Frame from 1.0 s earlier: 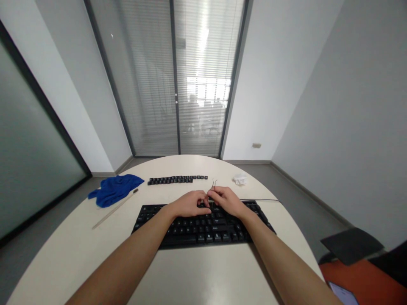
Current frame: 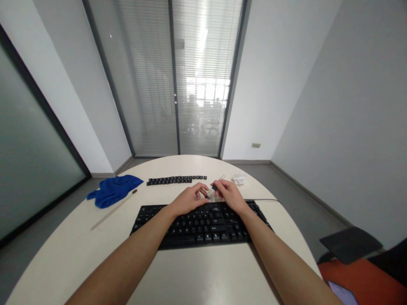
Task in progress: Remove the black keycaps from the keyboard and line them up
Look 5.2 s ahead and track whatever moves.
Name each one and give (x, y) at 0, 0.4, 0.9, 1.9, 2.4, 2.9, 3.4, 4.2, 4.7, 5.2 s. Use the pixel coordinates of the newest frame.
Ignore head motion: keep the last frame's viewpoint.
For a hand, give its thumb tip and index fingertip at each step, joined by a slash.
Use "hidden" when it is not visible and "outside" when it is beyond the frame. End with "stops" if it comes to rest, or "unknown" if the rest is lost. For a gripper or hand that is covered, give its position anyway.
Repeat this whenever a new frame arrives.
black keyboard: (202, 225) (202, 225) (202, 225) (202, 225) (202, 225) (202, 225) (202, 225) (196, 223) (191, 223) (191, 222)
small black keycap: (207, 197) (207, 198) (205, 189) (195, 178) (194, 179) stops
left hand: (208, 202)/(209, 192) (210, 203)/(211, 199) (207, 192)/(208, 188) (198, 181)/(198, 178) (195, 182)/(196, 179) (195, 182)/(195, 177) (202, 179)/(203, 176) (202, 205)/(202, 204) (197, 204)/(197, 204) (197, 203)/(196, 204)
right hand: (214, 182)/(211, 187) (214, 181)/(211, 187) (213, 183)/(212, 190) (211, 184)/(211, 191) (211, 185)/(210, 191) (212, 184)/(210, 192) (213, 183)/(212, 186) (214, 182)/(216, 186) (214, 185)/(219, 192) (215, 185)/(220, 192)

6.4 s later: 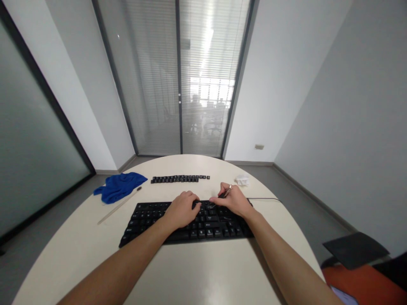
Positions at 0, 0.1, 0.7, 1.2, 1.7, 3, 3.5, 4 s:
wire keycap puller with black handle: (225, 194) (223, 194) (214, 195) (214, 193) (217, 192) (215, 196) stops
left hand: (200, 203)/(199, 203) (199, 203)/(199, 203) (200, 204)/(203, 202) (202, 204)/(206, 202) (207, 209)/(210, 205) (205, 206)/(207, 201) stops
right hand: (211, 199)/(222, 197) (210, 200)/(221, 198) (204, 197)/(210, 201) (207, 191)/(210, 198) (210, 189)/(214, 199) (208, 189)/(210, 195) (205, 195)/(206, 198) (204, 197)/(205, 199)

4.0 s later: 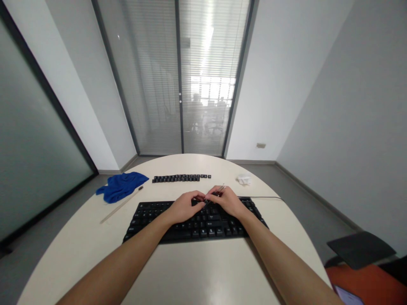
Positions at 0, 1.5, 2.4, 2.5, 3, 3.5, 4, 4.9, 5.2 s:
wide black keycap: (205, 202) (202, 196) (203, 193) (203, 193) (203, 176) (207, 175) (205, 180) stops
left hand: (204, 204)/(207, 200) (203, 193)/(201, 189) (202, 199)/(204, 194) (202, 198)/(203, 194) (201, 179)/(202, 176) (206, 179)/(208, 176) (203, 181)/(206, 179) stops
right hand: (206, 196)/(206, 198) (206, 196)/(202, 192) (208, 191)/(207, 193) (208, 191)/(207, 194) (208, 188)/(211, 194) (219, 177)/(216, 189) stops

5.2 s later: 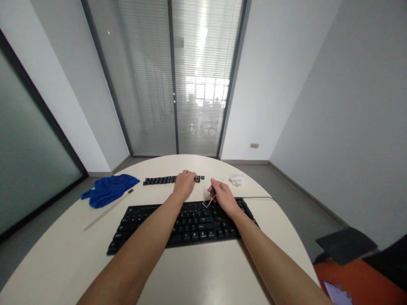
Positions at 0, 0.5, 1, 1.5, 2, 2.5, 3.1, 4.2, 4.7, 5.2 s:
left hand: (194, 181)/(197, 179) (201, 176)/(203, 176) (205, 208)/(205, 202) (200, 206)/(201, 208) (202, 209)/(206, 206) (205, 209)/(206, 207) (203, 208)/(205, 205) (203, 207)/(205, 202) (204, 213)/(207, 203) (203, 208)/(205, 206)
right hand: (211, 178)/(208, 191) (214, 178)/(212, 189) (208, 192)/(212, 199) (199, 204)/(204, 208) (210, 200)/(210, 205) (210, 195)/(210, 205) (210, 196)/(206, 199) (208, 200)/(204, 203) (208, 200)/(206, 203) (208, 201)/(208, 199)

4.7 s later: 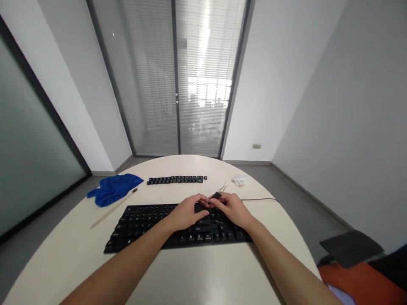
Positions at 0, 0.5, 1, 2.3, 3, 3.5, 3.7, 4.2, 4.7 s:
wire keycap puller with black handle: (216, 196) (217, 197) (217, 197) (222, 196) (230, 190) stops
small black keycap: hidden hidden (210, 206) (205, 197) (213, 174) (211, 181) (210, 181) (209, 182) (207, 180)
left hand: (208, 213)/(211, 204) (207, 208)/(208, 206) (210, 209)/(209, 207) (204, 200)/(207, 197) (214, 175)/(214, 174) (210, 183)/(211, 182) (210, 184)/(210, 183) (208, 183)/(210, 182) (206, 182)/(208, 180)
right hand: (212, 200)/(209, 203) (211, 201)/(212, 200) (211, 201)/(215, 203) (215, 197)/(213, 196) (224, 188)/(222, 191) stops

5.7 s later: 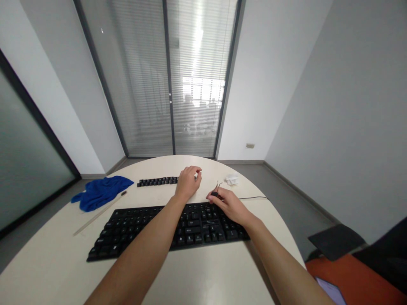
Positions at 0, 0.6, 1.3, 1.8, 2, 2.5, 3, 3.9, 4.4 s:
left hand: (199, 173)/(201, 171) (198, 183)/(199, 182) (198, 209)/(199, 207) (201, 211)/(201, 209) (202, 213)/(201, 209) (200, 210)/(201, 205) (200, 210)/(204, 205) (202, 213)/(206, 212) (202, 211)/(205, 209)
right hand: (210, 196)/(209, 201) (206, 201)/(207, 208) (203, 202)/(204, 209) (204, 197)/(205, 206) (204, 197)/(203, 204) (204, 196)/(203, 204) (204, 196)/(202, 193) (203, 198)/(203, 204) (204, 196)/(202, 199)

